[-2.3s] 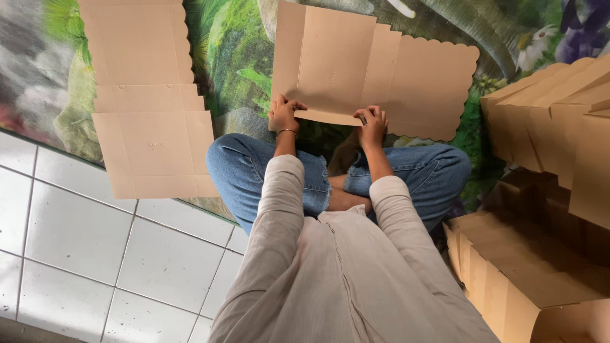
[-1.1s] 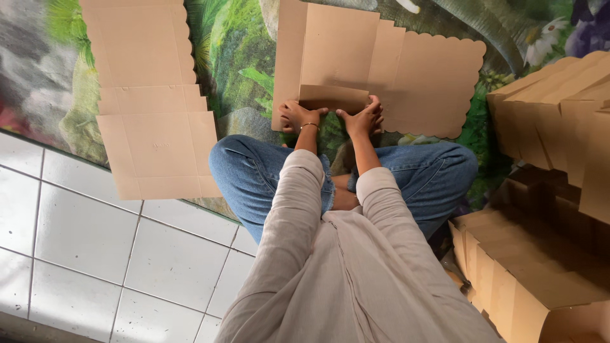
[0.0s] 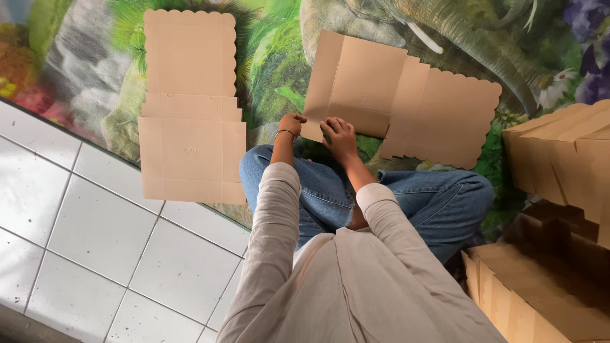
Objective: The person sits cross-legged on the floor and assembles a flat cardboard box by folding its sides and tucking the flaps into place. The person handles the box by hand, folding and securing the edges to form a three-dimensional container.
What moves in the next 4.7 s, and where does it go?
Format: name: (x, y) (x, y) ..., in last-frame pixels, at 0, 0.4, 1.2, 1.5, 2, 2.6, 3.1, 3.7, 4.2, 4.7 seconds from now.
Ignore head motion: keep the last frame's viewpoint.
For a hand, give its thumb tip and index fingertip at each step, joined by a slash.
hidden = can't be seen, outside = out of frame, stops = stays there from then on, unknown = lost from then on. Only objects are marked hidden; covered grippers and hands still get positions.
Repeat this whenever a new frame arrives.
brown cardboard box blank with scalloped lid: (398, 100) (397, 96) (399, 95) (368, 97) (368, 99) (367, 96) (332, 91) stops
left hand: (295, 124)/(306, 121) (304, 123)/(305, 118) (312, 118)/(303, 116) (273, 116)/(258, 110) (348, 148)/(354, 130) (360, 138)/(351, 136) (324, 131)/(312, 124) (339, 144)/(346, 137) (342, 143)/(346, 138) (356, 141)/(340, 133)
right hand: (324, 136)/(320, 122) (322, 122)/(325, 122) (318, 121)/(332, 116) (358, 158)/(366, 141) (371, 151)/(369, 141) (365, 139)/(382, 131) (366, 159)/(373, 152) (368, 154)/(370, 146) (368, 147)/(370, 143) (372, 142)/(383, 142)

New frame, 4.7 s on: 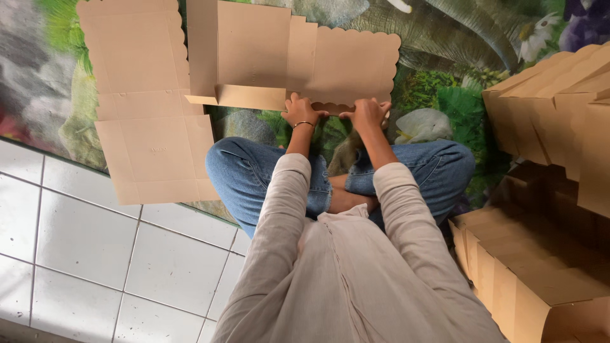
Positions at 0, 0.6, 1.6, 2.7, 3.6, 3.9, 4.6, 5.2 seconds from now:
brown cardboard box blank with scalloped lid: (293, 60) (289, 61) (283, 57) (280, 65) (348, 39) (345, 37) (344, 38) (345, 32)
left hand: (327, 114)/(310, 108) (309, 107)/(303, 104) (362, 124)/(356, 120) (365, 127)/(336, 136) (311, 129)/(309, 118) (316, 135)/(316, 118) (314, 126)/(314, 124) (311, 125)/(309, 124)
right hand: (344, 113)/(355, 112) (369, 130)/(381, 117) (371, 125)/(375, 126) (358, 142)/(361, 131) (346, 136)/(339, 129) (332, 134)/(331, 130) (333, 128)/(331, 127) (349, 127)/(352, 125)

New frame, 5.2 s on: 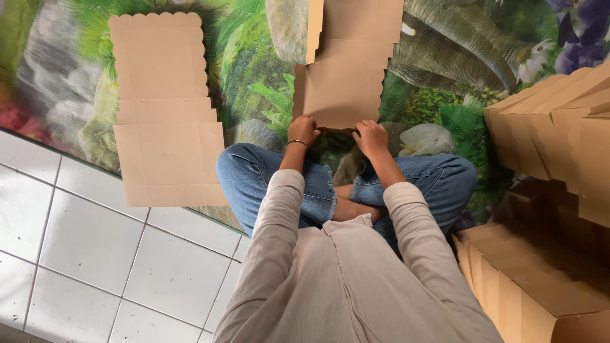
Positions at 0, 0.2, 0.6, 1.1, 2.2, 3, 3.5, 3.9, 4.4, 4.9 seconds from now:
brown cardboard box blank with scalloped lid: (352, 44) (351, 42) (350, 42) (350, 42) (357, 58) (383, 84) (378, 84) stops
left hand: (317, 130)/(315, 129) (323, 130)/(314, 125) (315, 126)/(309, 122) (306, 134)/(294, 124) (316, 148)/(294, 128) (299, 129)/(298, 127) (297, 127)/(295, 129) (301, 128)/(300, 129) (298, 126)/(298, 129) (299, 124)/(298, 123)
right hand: (354, 133)/(357, 130) (342, 130)/(354, 133) (336, 131)/(354, 134) (364, 133)/(375, 127) (333, 159)/(329, 157) (303, 135)/(304, 132) (304, 138)/(304, 129) (309, 139)/(301, 129) (312, 140)/(301, 129) (310, 145)/(304, 126)

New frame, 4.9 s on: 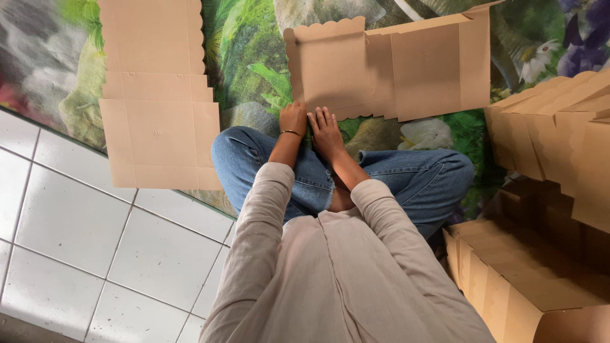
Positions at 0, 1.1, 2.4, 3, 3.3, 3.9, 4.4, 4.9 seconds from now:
brown cardboard box blank with scalloped lid: (390, 70) (392, 71) (390, 69) (357, 86) stops
left hand: (303, 110)/(302, 110) (302, 103)/(301, 98) (330, 124)/(328, 95) (330, 120)/(330, 96) (330, 122)/(330, 96) (330, 122)/(333, 99) (333, 111)/(332, 108) (339, 112)/(323, 98)
right hand: (314, 133)/(309, 113) (333, 121)/(329, 108) (378, 120)/(378, 98) (334, 120)/(334, 110) (334, 111)/(333, 108) (357, 131)/(355, 111) (353, 111)/(351, 111) (346, 113)/(368, 101)

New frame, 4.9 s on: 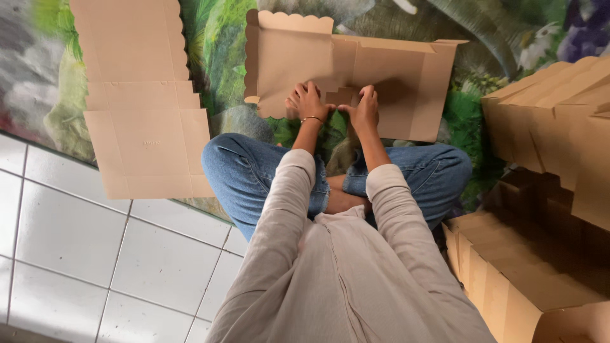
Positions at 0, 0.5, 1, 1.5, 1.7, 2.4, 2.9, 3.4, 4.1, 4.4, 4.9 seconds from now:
brown cardboard box blank with scalloped lid: (348, 78) (356, 79) (351, 75) (349, 72) (348, 71) (350, 67) (349, 73) (311, 78) (315, 75) stops
left hand: (334, 107)/(316, 94) (265, 111)/(270, 101) (269, 117)/(269, 99) (276, 108)/(276, 99) (278, 104)/(277, 100) (276, 93)/(267, 86) (268, 97)/(262, 91) (272, 83)/(272, 78) (317, 122)/(328, 109) (322, 116)/(325, 113) (340, 118)/(321, 110)
right hand: (340, 108)/(362, 94) (325, 119)/(322, 110) (318, 108)/(313, 102) (308, 105)/(306, 101) (306, 104)/(305, 101) (294, 96)/(310, 90) (320, 103)/(342, 85) (339, 138)/(350, 118) (376, 123)/(373, 115) (373, 120)/(373, 118) (362, 116)/(379, 105)

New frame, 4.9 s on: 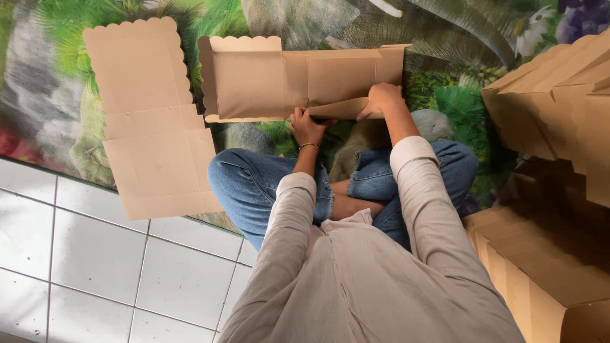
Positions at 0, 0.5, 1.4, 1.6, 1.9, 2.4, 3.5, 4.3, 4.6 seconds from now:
brown cardboard box blank with scalloped lid: (302, 82) (303, 81) (305, 83) (305, 84) (306, 83) (305, 86) (292, 96) (284, 97) (287, 97)
left hand: (334, 122)/(315, 117) (340, 116)/(306, 117) (330, 119)/(306, 120) (324, 119)/(304, 121) (311, 118)/(300, 125) (376, 134)/(375, 113) (356, 152)/(331, 147) (335, 157)/(337, 159) (336, 157)/(339, 158)
right hand: (357, 118)/(373, 106) (358, 117)/(363, 88) (381, 117)/(389, 80) (395, 117)/(406, 78) (398, 119)/(415, 84) (386, 122)/(408, 93) (361, 158)/(358, 155) (342, 166)/(342, 161) (342, 164)/(342, 162)

